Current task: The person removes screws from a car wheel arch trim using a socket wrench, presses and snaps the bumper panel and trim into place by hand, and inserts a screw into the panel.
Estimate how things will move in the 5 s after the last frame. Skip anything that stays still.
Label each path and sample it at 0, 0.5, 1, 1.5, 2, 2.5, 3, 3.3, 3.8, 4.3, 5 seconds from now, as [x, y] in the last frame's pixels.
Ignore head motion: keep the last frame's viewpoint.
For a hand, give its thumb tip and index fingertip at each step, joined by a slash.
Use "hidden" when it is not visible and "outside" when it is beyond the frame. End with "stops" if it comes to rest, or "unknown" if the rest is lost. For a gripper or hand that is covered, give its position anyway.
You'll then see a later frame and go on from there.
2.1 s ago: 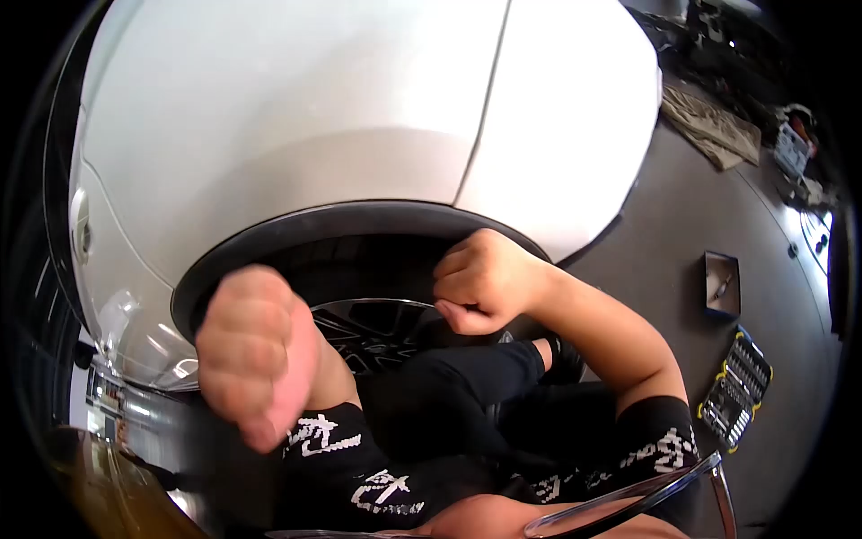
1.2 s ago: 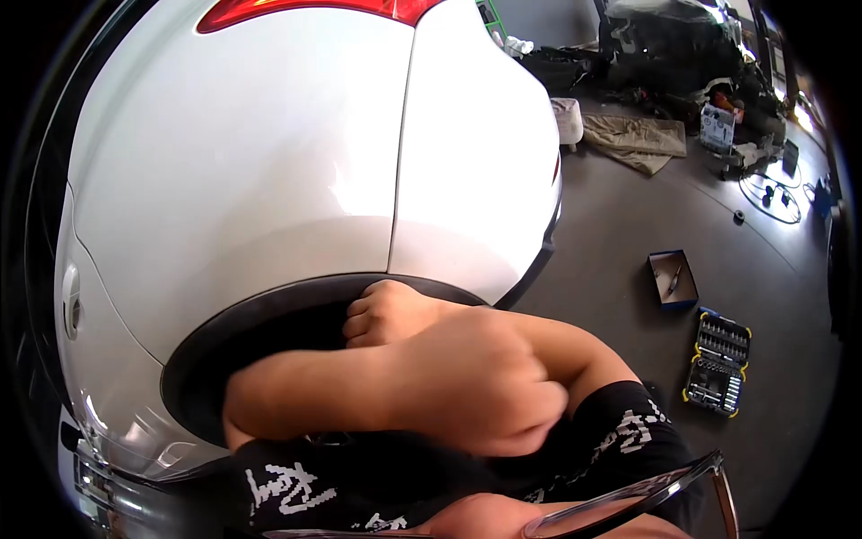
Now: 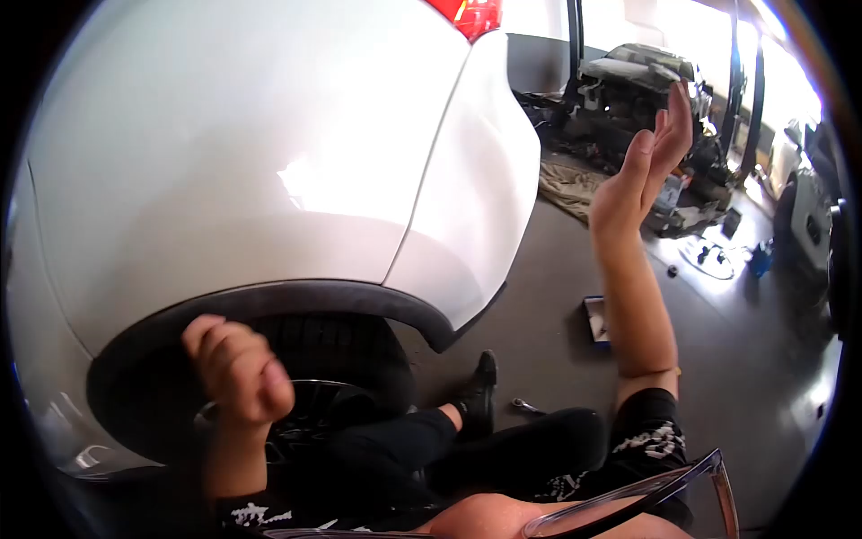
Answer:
ratchet wrench: [528, 407] [528, 407] [528, 407] [528, 407] [529, 406] [524, 396] [518, 387] [585, 351] [694, 447] [693, 495] [693, 495]
left hand: [277, 363]/[272, 361] [384, 402]/[379, 403] [399, 436]/[401, 423] [408, 436]/[411, 423] [518, 449]/[495, 446] [546, 401]/[577, 376] [651, 469]/[673, 442] [602, 448]/[621, 422] [570, 436]/[579, 419] [629, 416]/[637, 410] [633, 396]/[626, 389]
right hand: [632, 128]/[673, 87] [403, 143]/[420, 63] [360, 218]/[354, 151] [439, 298]/[466, 245] [533, 415]/[539, 406] [531, 418]/[534, 415] [518, 390]/[524, 394] [588, 369]/[578, 366] [690, 451]/[693, 452] [688, 500]/[700, 498] [689, 498]/[701, 494]

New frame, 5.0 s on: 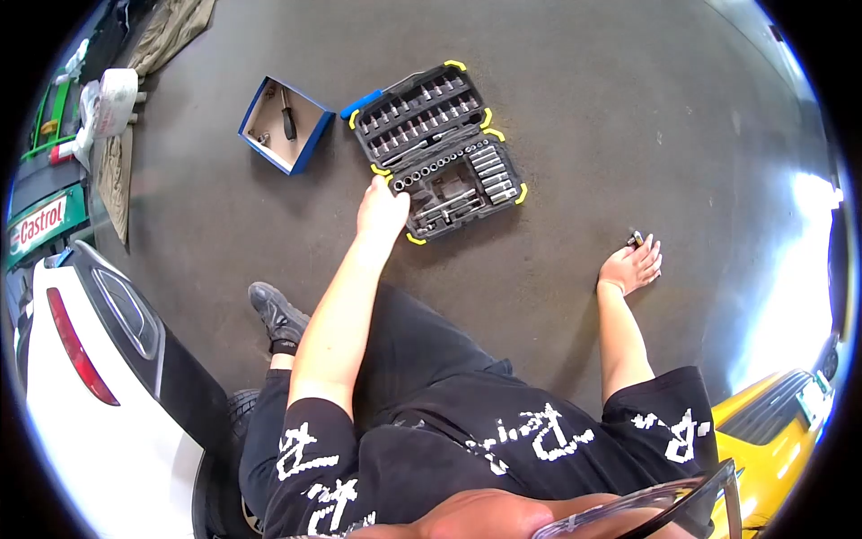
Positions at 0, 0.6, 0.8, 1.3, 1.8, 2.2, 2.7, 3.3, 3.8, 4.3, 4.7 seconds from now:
black and yellow socket set case: [439, 151] [485, 129] stops
blue cardboard box: [285, 125] [284, 129] [302, 156] [343, 204] stops
black-handled screwdriver: [287, 117] [287, 117] [287, 117] [287, 117] [287, 117] [287, 117] [287, 117] [287, 117] [287, 117] [287, 117] [362, 217]
left hand: [398, 195]/[383, 184] [321, 163]/[301, 143] [331, 199]/[321, 184] unknown

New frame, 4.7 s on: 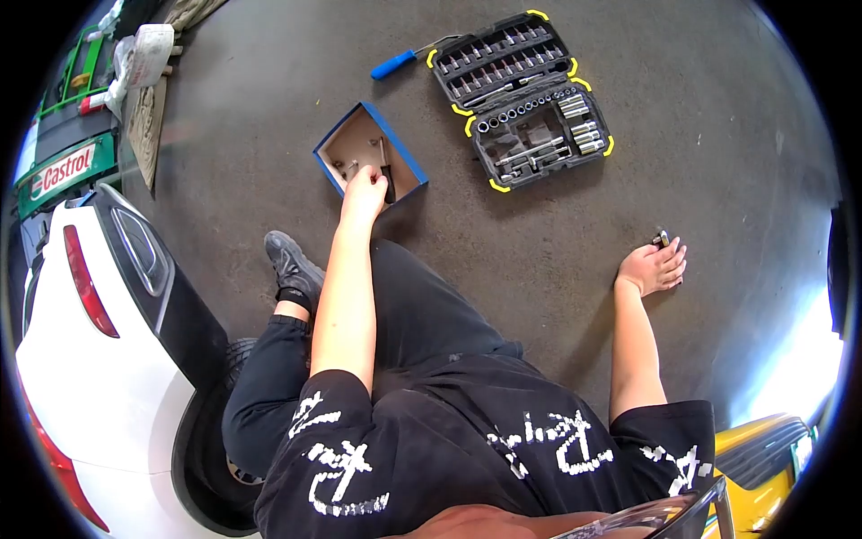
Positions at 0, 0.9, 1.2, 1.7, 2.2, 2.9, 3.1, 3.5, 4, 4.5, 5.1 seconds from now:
ratchet wrench: [663, 240] [663, 239] [662, 239] [663, 240] [663, 242] [666, 238] [668, 242] [674, 240] [330, 278] [175, 150] [93, 55]
blue cardboard box: [370, 159] [370, 159] [370, 159] [371, 159] [337, 91] outside [592, 62] [618, 138] outside [384, 297] [111, 137]
black-handled screwdriver: [387, 175] [505, 164] [530, 168] [531, 172] hidden hidden hidden hidden hidden hidden hidden
silver deep socket: hidden [367, 194] [367, 194] [367, 194] [335, 114] outside [648, 54] [763, 121] hidden hidden [87, 171]
left hand: [383, 179]/[378, 178] [502, 183]/[491, 171] [525, 185]/[518, 157] [333, 178]/[306, 178] [302, 116]/[297, 115] outside [581, 21]/[583, 8] [639, 75]/[618, 45] unknown
right hand: [659, 247]/[679, 239] [658, 247]/[678, 240] [657, 247]/[678, 240] [658, 249]/[678, 240] [658, 248]/[679, 240] [661, 244]/[685, 234] [661, 247]/[686, 238] [670, 244]/[695, 238] [326, 255]/[328, 271] [179, 150]/[191, 146] unknown

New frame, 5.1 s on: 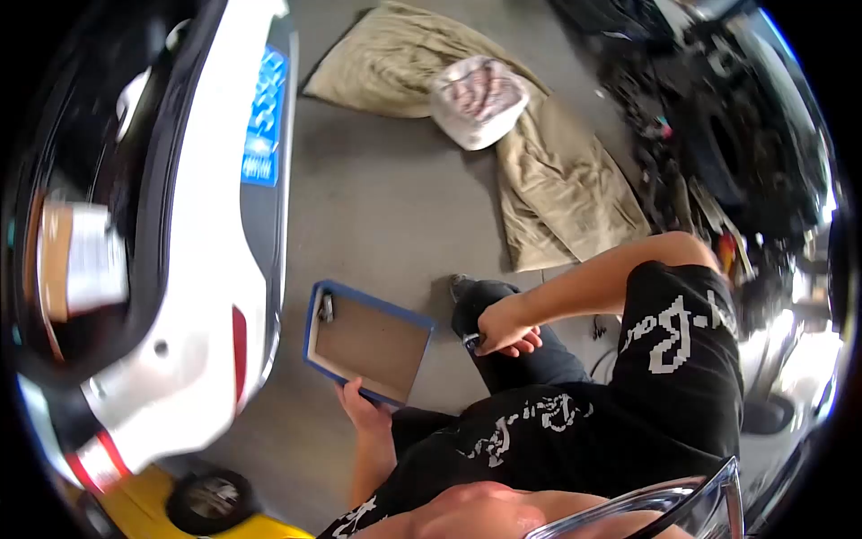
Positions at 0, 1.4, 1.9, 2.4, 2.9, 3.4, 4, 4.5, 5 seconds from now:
ratchet wrench: [474, 341] hidden hidden hidden hidden hidden outside outside outside
blue cardboard box: [368, 344] outside outside outside outside outside outside outside outside
silver deep socket: [327, 307] outside outside outside outside outside outside outside hidden
left hand: [359, 381]/[349, 360] outside outside outside outside outside outside outside [262, 1]/[264, 6]
right hand: [481, 351]/[518, 353] [594, 520]/[574, 526] [659, 225]/[643, 246] outside outside outside outside outside outside

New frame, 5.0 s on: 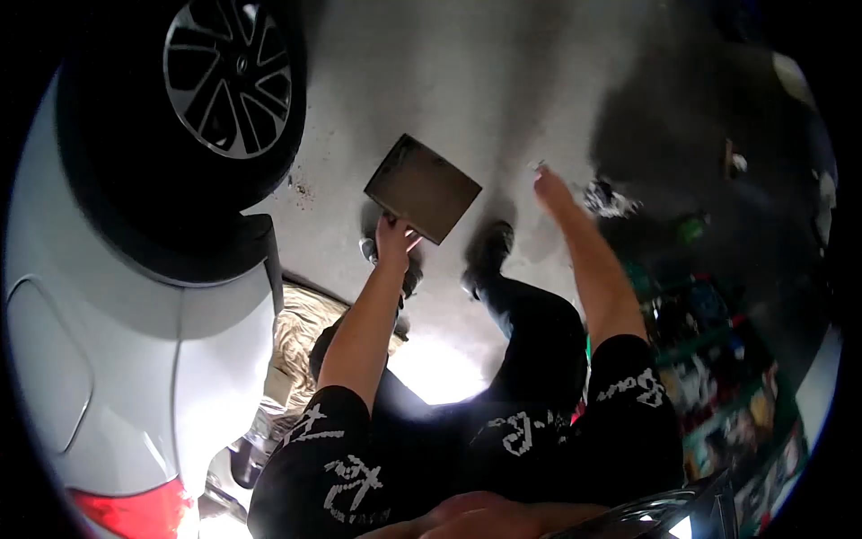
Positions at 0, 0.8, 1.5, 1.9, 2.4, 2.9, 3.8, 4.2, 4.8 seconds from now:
ratchet wrench: [541, 170] [526, 25] [540, 30] [537, 30] [538, 12] [394, 152] hidden hidden hidden
blue cardboard box: [423, 189] [386, 71] [401, 65] [401, 65] [401, 65] [401, 65] [401, 65] hidden hidden
left hand: [405, 217]/[399, 211] [383, 95]/[379, 102] [318, 138]/[310, 147] [377, 164]/[359, 158] [379, 299]/[380, 306] [435, 312]/[434, 314] [394, 288]/[392, 279] [370, 202]/[371, 192] [285, 244]/[271, 240]
right hand: [537, 180]/[539, 174] [519, 30]/[537, 21] [526, 43]/[539, 32] [530, 40]/[540, 37] [527, 15]/[527, 21] [395, 161]/[403, 153] [402, 238]/[401, 233] [390, 197]/[389, 194] [351, 192]/[351, 189]

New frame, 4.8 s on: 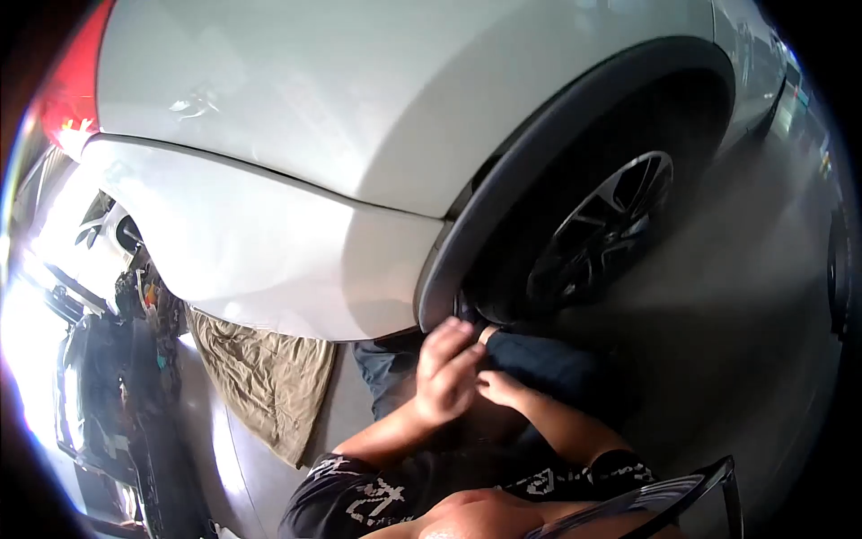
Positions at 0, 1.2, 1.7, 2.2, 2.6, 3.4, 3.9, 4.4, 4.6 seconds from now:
black wheel arch trim: [532, 132] [537, 174] [544, 185] [537, 152] [527, 159] [538, 170] [536, 169] [547, 167] [557, 146]
white rear bumper panel: [276, 249] [276, 249] [296, 231] [272, 241] [292, 274] [296, 260] [316, 271] [246, 229] [228, 229]
left hand: [466, 361]/[478, 346] [418, 368]/[428, 361] [408, 335]/[424, 313] [386, 340]/[407, 327] [233, 267]/[237, 231] [341, 240]/[256, 174] [380, 253]/[303, 147] [299, 302]/[296, 291] [315, 315]/[303, 318]
right hand: [474, 385]/[475, 383] [508, 312]/[481, 227] [505, 283]/[496, 210] [493, 258]/[476, 225] [489, 284]/[455, 231] [479, 311]/[464, 255] [460, 293]/[455, 233] [472, 302]/[464, 246] [481, 298]/[463, 246]

